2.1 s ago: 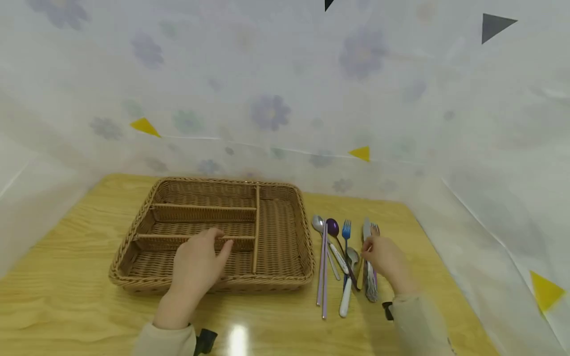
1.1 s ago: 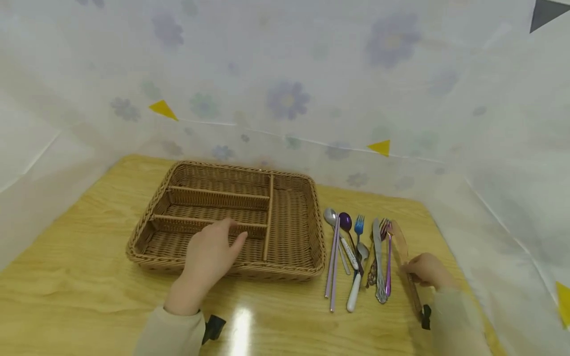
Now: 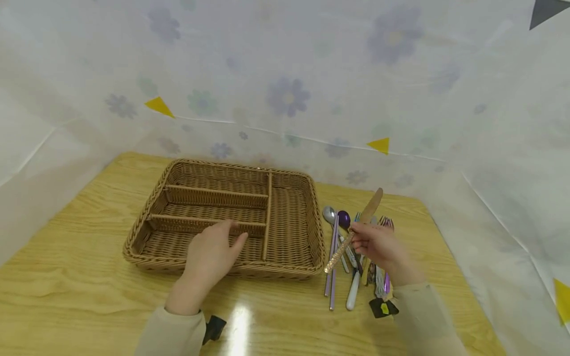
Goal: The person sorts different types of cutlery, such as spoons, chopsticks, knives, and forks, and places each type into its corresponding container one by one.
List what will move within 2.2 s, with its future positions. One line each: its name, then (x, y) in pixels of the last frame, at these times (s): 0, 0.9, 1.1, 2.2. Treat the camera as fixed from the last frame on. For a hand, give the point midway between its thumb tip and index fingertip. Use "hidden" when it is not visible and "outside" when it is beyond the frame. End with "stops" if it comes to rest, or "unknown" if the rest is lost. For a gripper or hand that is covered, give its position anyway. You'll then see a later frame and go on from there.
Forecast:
rose-gold table knife: (354, 231) (310, 226) (310, 225) (222, 182)
left hand: (246, 231) (274, 241) (269, 238) (196, 178)
right hand: (353, 228) (298, 225) (294, 223) (363, 262)

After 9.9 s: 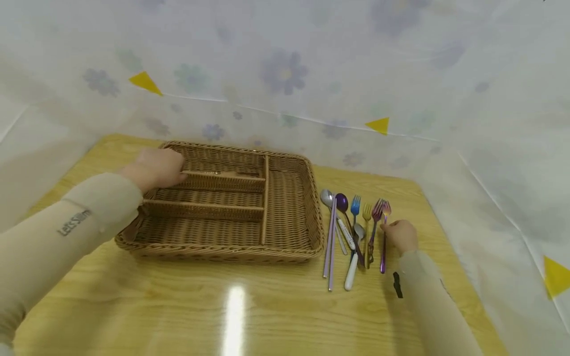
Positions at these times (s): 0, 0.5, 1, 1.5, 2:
iridescent rainbow fork: (384, 237) (386, 240) (396, 236) (390, 224) (370, 212)
left hand: (183, 178) (188, 182) (192, 182) (194, 183) (199, 184)
right hand: (387, 233) (390, 236) (398, 231) (393, 216) (380, 204)

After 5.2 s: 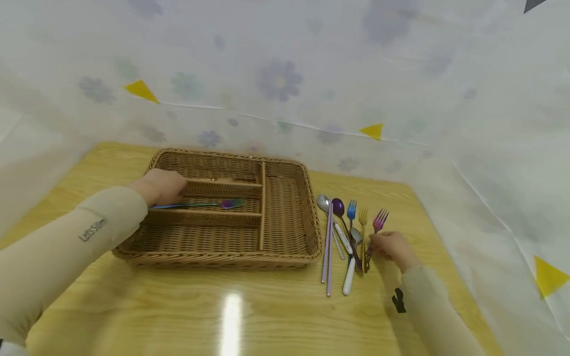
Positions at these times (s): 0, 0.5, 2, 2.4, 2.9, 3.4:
gold fork: (363, 240) (364, 238) (359, 216) (328, 213) (292, 210) (286, 205)
left hand: (181, 198) (189, 195) (206, 197) (223, 198) (248, 207) (255, 215)
right hand: (372, 240) (366, 244) (369, 209) (341, 207) (304, 206) (286, 202)

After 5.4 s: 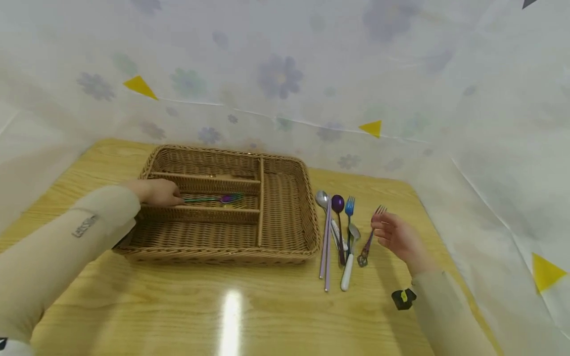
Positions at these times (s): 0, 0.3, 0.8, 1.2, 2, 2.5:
ornate purple fork: (371, 237) (372, 235) (379, 237) (390, 232) (332, 206) (288, 200)
left hand: (183, 205) (183, 202) (185, 202) (206, 200) (246, 203) (269, 213)
right hand: (376, 215) (379, 233) (380, 236) (387, 228) (337, 200) (291, 198)

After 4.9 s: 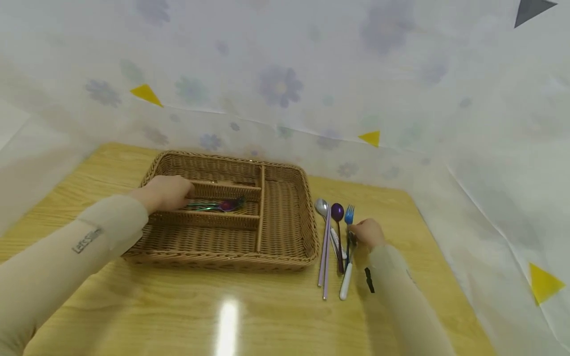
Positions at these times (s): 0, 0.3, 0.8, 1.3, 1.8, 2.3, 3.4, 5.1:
blue fork: hidden (350, 239) (371, 238) (388, 228) (359, 217) (316, 218) (279, 213) (204, 207)
white-handled spoon: (348, 269) (348, 269) (359, 274) stops

